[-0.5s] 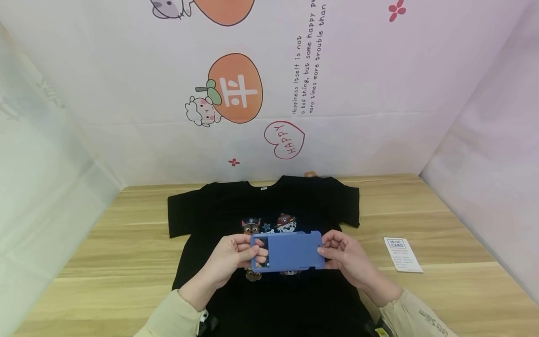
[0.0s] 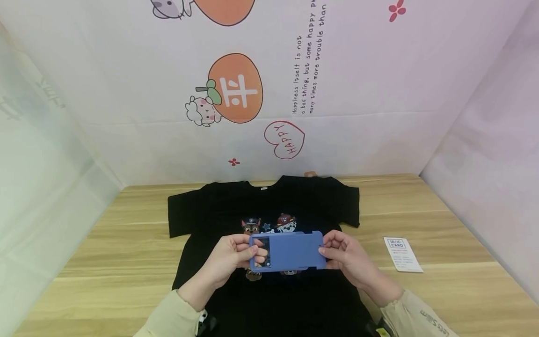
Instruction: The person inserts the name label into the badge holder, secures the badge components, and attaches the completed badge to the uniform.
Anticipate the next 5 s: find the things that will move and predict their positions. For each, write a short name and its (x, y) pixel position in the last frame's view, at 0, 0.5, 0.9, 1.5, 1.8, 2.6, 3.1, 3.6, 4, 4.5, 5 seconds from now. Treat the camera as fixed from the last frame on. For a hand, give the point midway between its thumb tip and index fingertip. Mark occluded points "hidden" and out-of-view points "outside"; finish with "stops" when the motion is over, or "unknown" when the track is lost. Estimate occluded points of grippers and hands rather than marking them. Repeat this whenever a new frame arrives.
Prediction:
blue badge holder frame with clear window: (278, 253) (277, 253) (276, 253) (275, 254) (274, 253) (273, 255) (273, 255) (273, 255) (272, 255) (271, 254) (260, 250)
solid blue badge back plate: (297, 251) (298, 251) (299, 251) (301, 252) (301, 252) (305, 254) (307, 253) (312, 253) (312, 253) (314, 252) (321, 240)
left hand: (267, 247) (266, 247) (265, 248) (264, 247) (263, 248) (262, 249) (261, 249) (261, 249) (261, 249) (258, 248) (247, 246)
right hand: (325, 247) (326, 247) (327, 247) (328, 248) (329, 248) (333, 250) (335, 250) (338, 250) (340, 249) (343, 248) (351, 238)

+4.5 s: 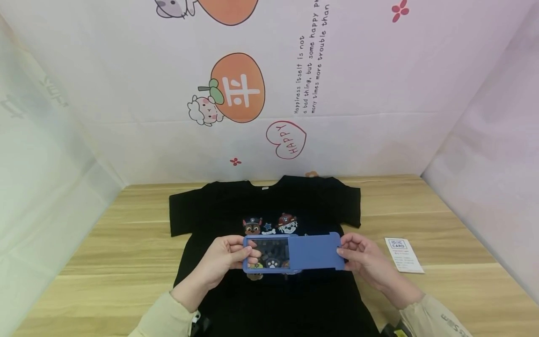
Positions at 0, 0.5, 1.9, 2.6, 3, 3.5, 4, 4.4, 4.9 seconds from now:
blue badge holder frame with clear window: (272, 254) (261, 250) (220, 232) (217, 230) (215, 228) (215, 229) (216, 230) (217, 231) (220, 231)
solid blue badge back plate: (316, 252) (322, 240) (281, 239) (256, 255) (257, 259) stops
left hand: (260, 248) (249, 246) (208, 235) unknown
right hand: (344, 248) (352, 239) (308, 230) (278, 241) (275, 244) (274, 243) (276, 240) stops

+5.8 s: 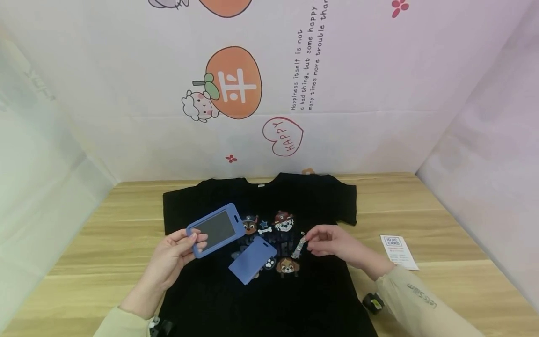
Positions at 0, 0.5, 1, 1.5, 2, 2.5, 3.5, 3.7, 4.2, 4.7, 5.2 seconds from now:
blue badge holder frame with clear window: (216, 230) (216, 230) (217, 230) (218, 230) (218, 232) (219, 232) (219, 233) (218, 234) (219, 234) (220, 234) (225, 236)
white ID name label card: (399, 253) (399, 253) (399, 253) (399, 253) (399, 253) (399, 253) (400, 256) (400, 258) (396, 259) (390, 253) (384, 248)
right hand: (313, 244) (347, 242) (378, 232) (397, 232) (399, 236) (397, 244) (395, 246) (396, 247) (396, 248) (391, 240) (386, 236)

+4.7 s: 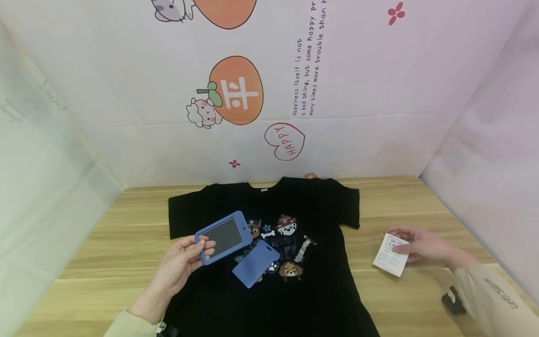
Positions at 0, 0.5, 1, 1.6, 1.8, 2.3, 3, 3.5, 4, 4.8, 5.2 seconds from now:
blue badge holder frame with clear window: (224, 237) (229, 239) (234, 240) (240, 243) (244, 242) (258, 244) (272, 246) (276, 249) (286, 249) (290, 249) (291, 251)
white ID name label card: (392, 255) (385, 249) (368, 246) (346, 253) (340, 254) (333, 249) (323, 238) (308, 239) (303, 242) (299, 244) (296, 247)
left hand: (212, 240) (217, 241) (221, 243) (228, 244) (233, 242) (245, 243) (260, 246) (264, 247) (273, 246) (277, 246) (278, 248)
right hand: (394, 243) (389, 239) (375, 234) (356, 240) (351, 240) (346, 236) (336, 226) (325, 226) (318, 229) (316, 231) (313, 233)

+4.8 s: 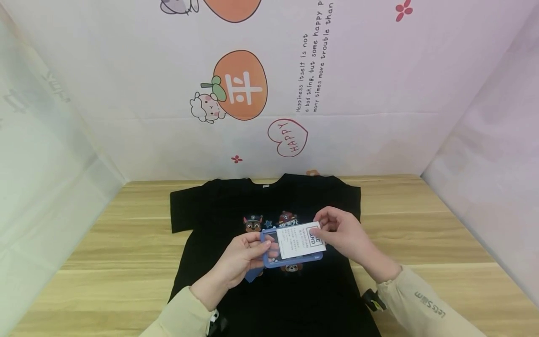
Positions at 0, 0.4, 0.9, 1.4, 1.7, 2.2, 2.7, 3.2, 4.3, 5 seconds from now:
blue badge holder frame with clear window: (291, 245) (292, 247) (291, 247) (290, 248) (289, 248) (287, 248) (288, 249) (286, 249) (240, 233) (222, 230)
white ID name label card: (301, 241) (298, 243) (292, 245) (289, 247) (288, 248) (284, 248) (285, 248) (283, 249) (238, 233) (219, 231)
left hand: (279, 242) (279, 244) (279, 243) (277, 244) (277, 243) (273, 242) (274, 243) (273, 244) (229, 235) (211, 232)
right hand: (318, 228) (315, 230) (309, 233) (305, 235) (305, 236) (306, 232) (304, 233) (301, 234) (298, 234) (280, 233)

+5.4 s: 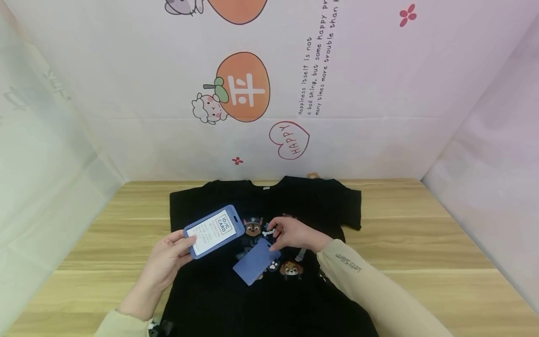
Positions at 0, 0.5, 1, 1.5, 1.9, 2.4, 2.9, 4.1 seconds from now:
blue badge holder frame with clear window: (215, 231) (214, 233) (216, 233) (218, 234) (220, 234) (220, 236) (218, 236) (228, 240)
solid blue badge back plate: (257, 261) (257, 261) (257, 261) (256, 262) (257, 262) (256, 261) (255, 261) (278, 243)
white ID name label card: (211, 232) (212, 233) (213, 234) (216, 234) (217, 235) (218, 237) (216, 237) (226, 241)
left hand: (204, 233) (203, 234) (205, 235) (207, 235) (210, 235) (209, 238) (207, 239) (218, 241)
right hand: (274, 240) (271, 244) (270, 247) (270, 251) (271, 252) (271, 250) (270, 245) (297, 228)

